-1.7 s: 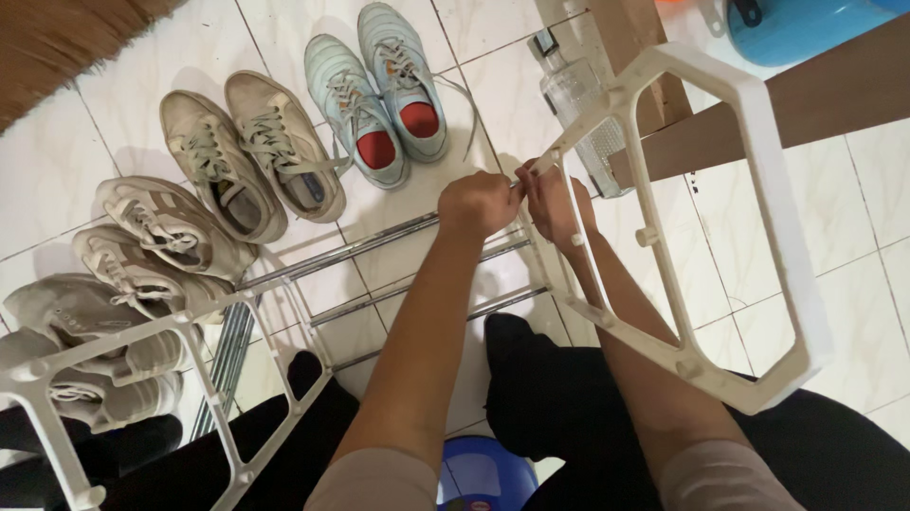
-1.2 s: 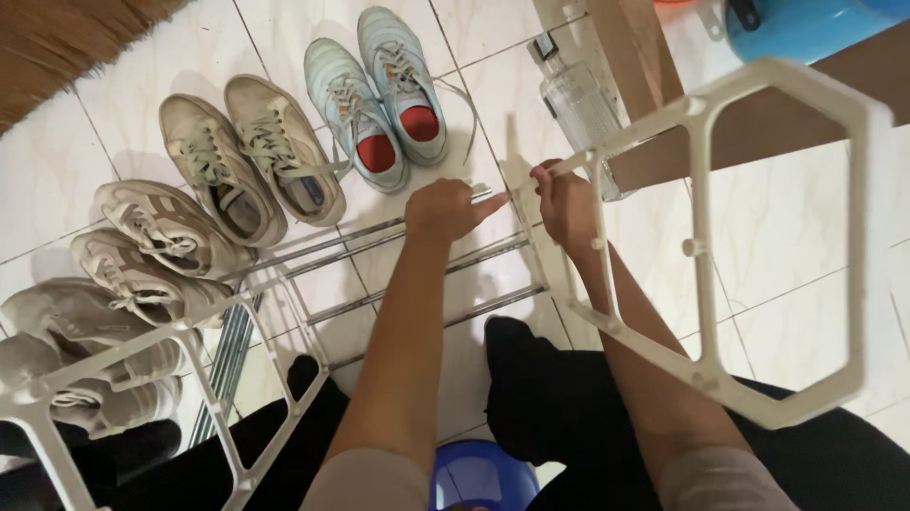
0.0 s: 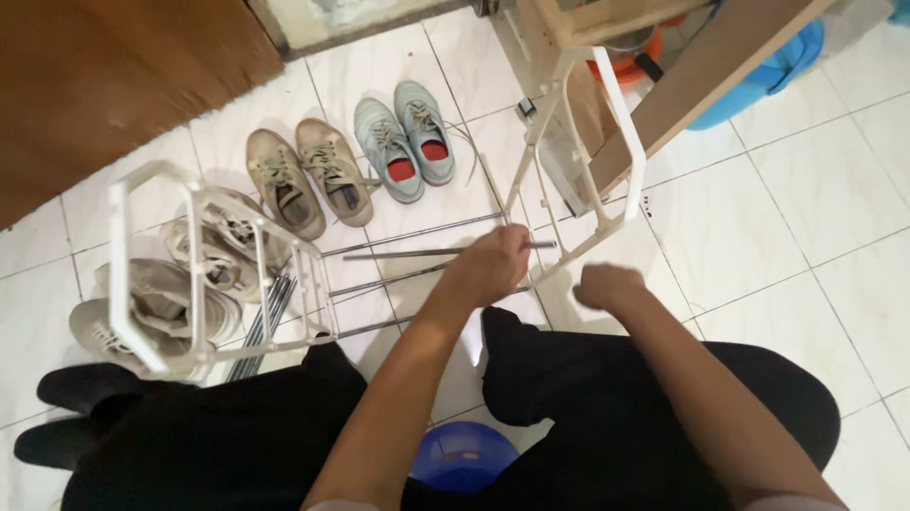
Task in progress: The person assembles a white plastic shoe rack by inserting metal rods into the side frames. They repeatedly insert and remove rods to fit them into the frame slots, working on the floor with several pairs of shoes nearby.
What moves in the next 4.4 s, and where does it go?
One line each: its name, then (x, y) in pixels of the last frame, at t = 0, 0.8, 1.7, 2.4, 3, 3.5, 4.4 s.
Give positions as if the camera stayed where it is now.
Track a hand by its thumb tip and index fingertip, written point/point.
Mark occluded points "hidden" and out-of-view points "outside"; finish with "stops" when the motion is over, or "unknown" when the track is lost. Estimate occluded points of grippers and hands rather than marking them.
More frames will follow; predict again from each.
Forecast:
metal rod: (448, 251) (423, 347) (285, 412) (231, 421) (243, 355) (265, 353) (265, 362)
left hand: (527, 254)/(520, 243) (459, 361)/(453, 338) (205, 474)/(203, 473) (156, 481)/(151, 476) (210, 430)/(208, 424) (233, 403)/(231, 398) (246, 397)/(248, 394)
right hand: (583, 290)/(591, 286) (545, 343)/(533, 335) (377, 362)/(385, 348) (312, 355)/(311, 353) (287, 310)/(283, 301) (289, 314)/(281, 310) (293, 363)/(282, 352)

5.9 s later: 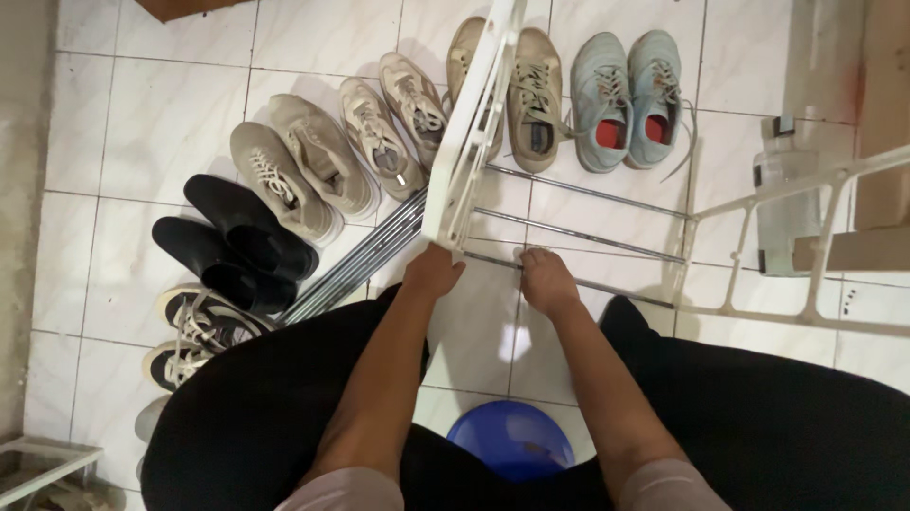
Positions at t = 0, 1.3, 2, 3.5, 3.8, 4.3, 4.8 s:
white plastic rack side frame: (469, 142) (485, 109) (497, 101) (477, 93) (426, 86) (460, 88) (455, 95)
metal rod: (576, 281) (586, 286) (595, 282) (633, 288) (565, 267) stops
left hand: (463, 263)/(447, 253) (474, 200)/(471, 221) (478, 200)/(470, 220) (431, 158)/(448, 187) (411, 162)/(427, 186) (425, 191)/(433, 205) (431, 211)/(431, 219)
right hand: (527, 277)/(522, 258) (468, 264)/(470, 254) (479, 256)/(482, 253) (474, 254)/(476, 251) (443, 247)/(459, 246) (452, 220)/(455, 207) (510, 260)/(528, 257)

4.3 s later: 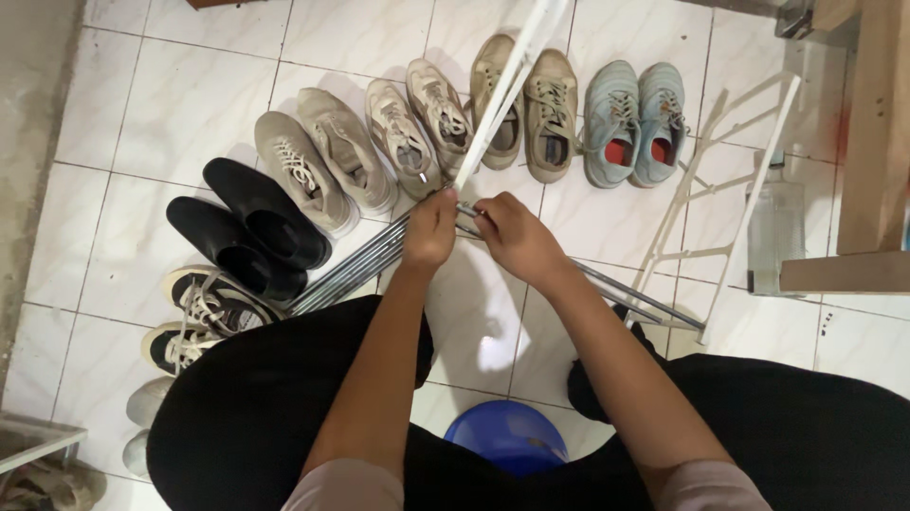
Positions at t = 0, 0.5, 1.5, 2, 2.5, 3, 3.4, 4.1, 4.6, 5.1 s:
white plastic rack side frame: (505, 92) (499, 100) (613, 131) stops
white plastic rack side frame: (725, 213) (725, 213) (759, 194) (781, 195) (790, 205) (777, 205) (773, 191) (797, 200) (825, 208) (816, 205)
metal rod: (583, 267) (575, 275) (580, 281) (563, 278) (567, 277) (573, 274) (558, 276) (560, 256) (571, 262) (578, 307)
left hand: (448, 191)/(453, 206) (450, 212)/(448, 220) (588, 292)/(602, 264) (670, 316)/(670, 308) (691, 318)/(668, 313) (699, 313)/(682, 296) (689, 314)/(669, 314) (688, 310)/(667, 313) (706, 300)/(669, 299) (701, 307)/(684, 296)
right hand: (476, 219)/(478, 207) (523, 263)/(539, 262) (723, 275)/(686, 283) (719, 280)/(687, 291) (718, 282)/(693, 296) (714, 275)/(696, 283) (725, 266)/(697, 286) (747, 274)/(717, 291) (769, 283)/(738, 297) (748, 292)/(743, 296)

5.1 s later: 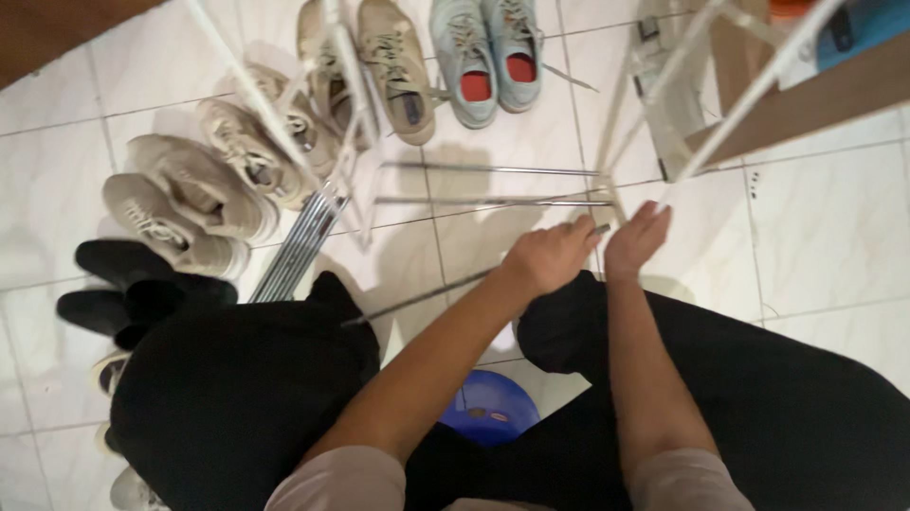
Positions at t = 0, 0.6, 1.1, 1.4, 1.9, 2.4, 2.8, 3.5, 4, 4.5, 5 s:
white plastic rack side frame: (690, 92) (668, 98) (721, 134) (732, 128) (689, 188) stops
metal rod: (476, 277) (403, 272) (403, 276) (366, 307) (340, 324) (298, 358) (296, 305) (311, 264) (319, 268) (314, 278) (320, 286)
left hand: (595, 241)/(581, 233) (505, 245)/(506, 232) (484, 276)/(491, 265) (466, 278)/(461, 271) (411, 277)/(407, 270) (352, 306)/(349, 296) (281, 318)/(274, 317) (265, 315)/(259, 303) (264, 308)/(258, 299) (269, 304)/(263, 299) (329, 313)/(325, 308)
right hand: (655, 203)/(655, 207) (603, 222)/(606, 220) (597, 233)/(607, 236) (556, 246)/(584, 246) (446, 218)/(443, 208) (360, 300)/(349, 291) (335, 262)/(320, 255) (313, 246)/(302, 238) (316, 246)/(306, 236) (324, 287)/(315, 267) (423, 290)/(427, 289)

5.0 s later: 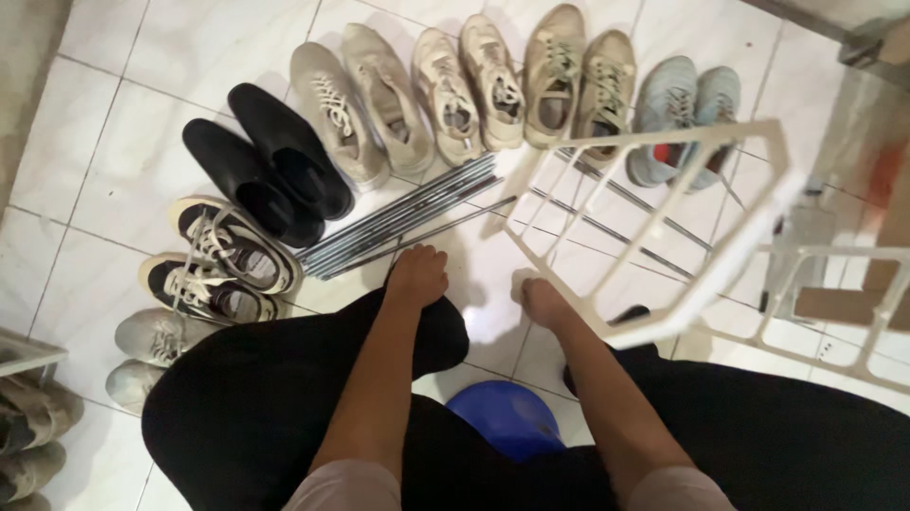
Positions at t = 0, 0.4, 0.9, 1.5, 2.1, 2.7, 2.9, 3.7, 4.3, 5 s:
white plastic rack side frame: (640, 220) (640, 220) (640, 220) (482, 239) (466, 191) (471, 304) (458, 223) (379, 123) (518, 194) (432, 235)
metal rod: (611, 234) (611, 234) (611, 234) (615, 276) (674, 322) (709, 332) (740, 381) (767, 342) (748, 406) (748, 406)
metal rod: (633, 200) (633, 200) (633, 200) (633, 200) (633, 200) (633, 200) (633, 200) (650, 204) (572, 255) (619, 297)
left hand: (439, 273)/(436, 266) (486, 270)/(486, 260) (557, 293)/(555, 266) (527, 227)/(509, 205) (541, 236)/(525, 241) (567, 222)/(549, 228) (573, 213)/(558, 214) (505, 205)/(493, 218) (482, 220)/(463, 218) (544, 223)/(528, 213)
right hand: (525, 294)/(525, 294) (587, 305)/(589, 301) (609, 298)/(616, 284) (606, 278)/(613, 269) (564, 272)/(566, 257) (571, 251)/(567, 256) (568, 246)/(561, 252) (589, 245)/(589, 249) (589, 262)/(592, 249) (598, 244)/(598, 228)

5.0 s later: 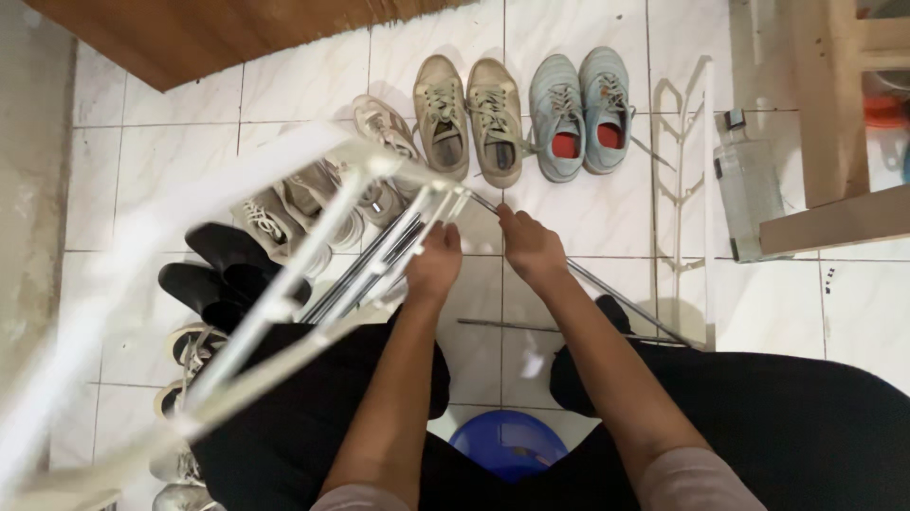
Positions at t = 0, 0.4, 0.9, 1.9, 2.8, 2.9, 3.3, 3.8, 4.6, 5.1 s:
white plastic rack side frame: (291, 263) (276, 200) (281, 187) (304, 142) (239, 195) (244, 188) (228, 169) (315, 142) (466, 107) (464, 104)
metal rod: (580, 270) (612, 261) (614, 278) (615, 258) (601, 291) (608, 293) (624, 308) (627, 283) (622, 255) (627, 254)
left hand: (453, 225)/(441, 221) (458, 197)/(454, 209) (465, 209)/(456, 218) (450, 196)/(440, 214) (443, 203)/(440, 217) (438, 204)/(437, 214) (409, 199)/(406, 209) (459, 236)/(439, 235) (512, 244)/(492, 245) (519, 231)/(505, 224)
right hand: (504, 227)/(503, 213) (483, 231)/(494, 228) (472, 231)/(499, 239) (464, 226)/(482, 224) (460, 227)/(481, 237) (461, 228)/(481, 238) (483, 258)/(507, 265) (486, 245)/(510, 242) (521, 234)/(527, 233) (525, 224)/(530, 222)

